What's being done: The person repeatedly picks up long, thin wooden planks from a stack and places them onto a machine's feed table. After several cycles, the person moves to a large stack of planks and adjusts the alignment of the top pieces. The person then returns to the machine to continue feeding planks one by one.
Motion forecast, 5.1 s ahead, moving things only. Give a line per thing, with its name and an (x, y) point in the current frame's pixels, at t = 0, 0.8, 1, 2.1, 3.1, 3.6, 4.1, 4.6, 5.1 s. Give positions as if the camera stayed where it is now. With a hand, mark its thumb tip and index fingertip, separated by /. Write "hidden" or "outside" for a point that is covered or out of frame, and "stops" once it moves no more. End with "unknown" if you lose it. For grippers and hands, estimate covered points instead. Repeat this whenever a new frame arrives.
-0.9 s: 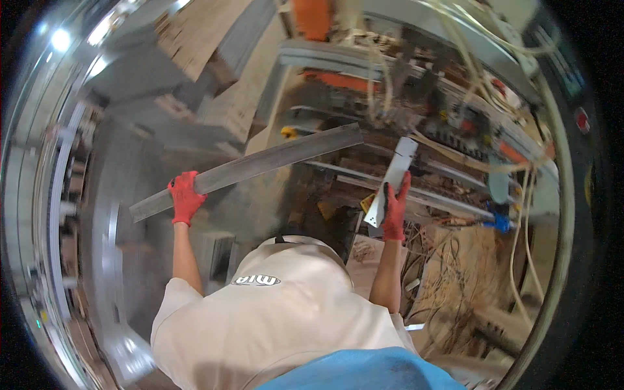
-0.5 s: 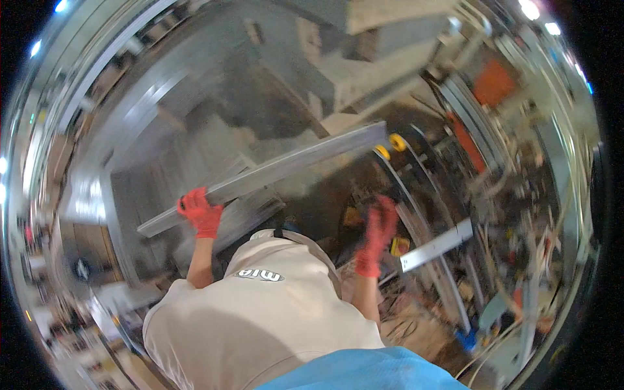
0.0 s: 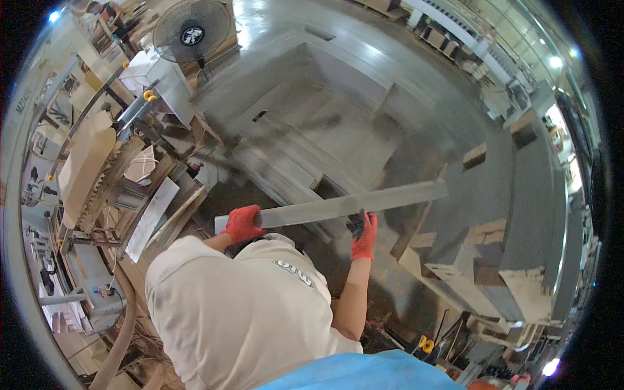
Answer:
long grey wooden plank: (327, 209) (264, 91) (259, 95) hidden hidden hidden hidden hidden hidden
long grey wooden plank: hidden hidden hidden hidden (560, 238) (558, 266) (522, 286) (431, 332) (429, 350)
left hand: (264, 229)/(259, 213) (243, 122)/(234, 113) (237, 122)/(222, 114) (339, 230)/(339, 218) (552, 274)/(555, 264) (542, 295)/(537, 300) (501, 296)/(503, 300) (454, 297)/(467, 303) (437, 331)/(447, 339)
right hand: (369, 212)/(367, 210) (321, 271)/(319, 270) (321, 279)/(318, 278) (337, 309)/(346, 312) outside outside (353, 388)/outside (324, 381)/(325, 385) outside

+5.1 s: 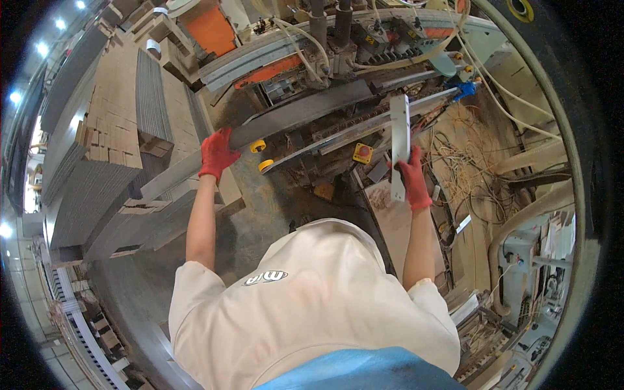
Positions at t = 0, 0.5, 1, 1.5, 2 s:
long grey wooden plank: (255, 128) (246, 115) (249, 110) (255, 104) (252, 112)
short white strip with holes: (400, 146) (379, 103) (379, 97) (376, 92) (377, 91)
left hand: (237, 150)/(230, 131) (247, 129)/(237, 112) (240, 128)/(236, 115) (235, 129)/(231, 119) (232, 132)/(230, 118)
right hand: (398, 161)/(403, 148) (388, 126)/(389, 103) (390, 122)/(389, 97) (383, 121)/(384, 99) (388, 126)/(386, 100)

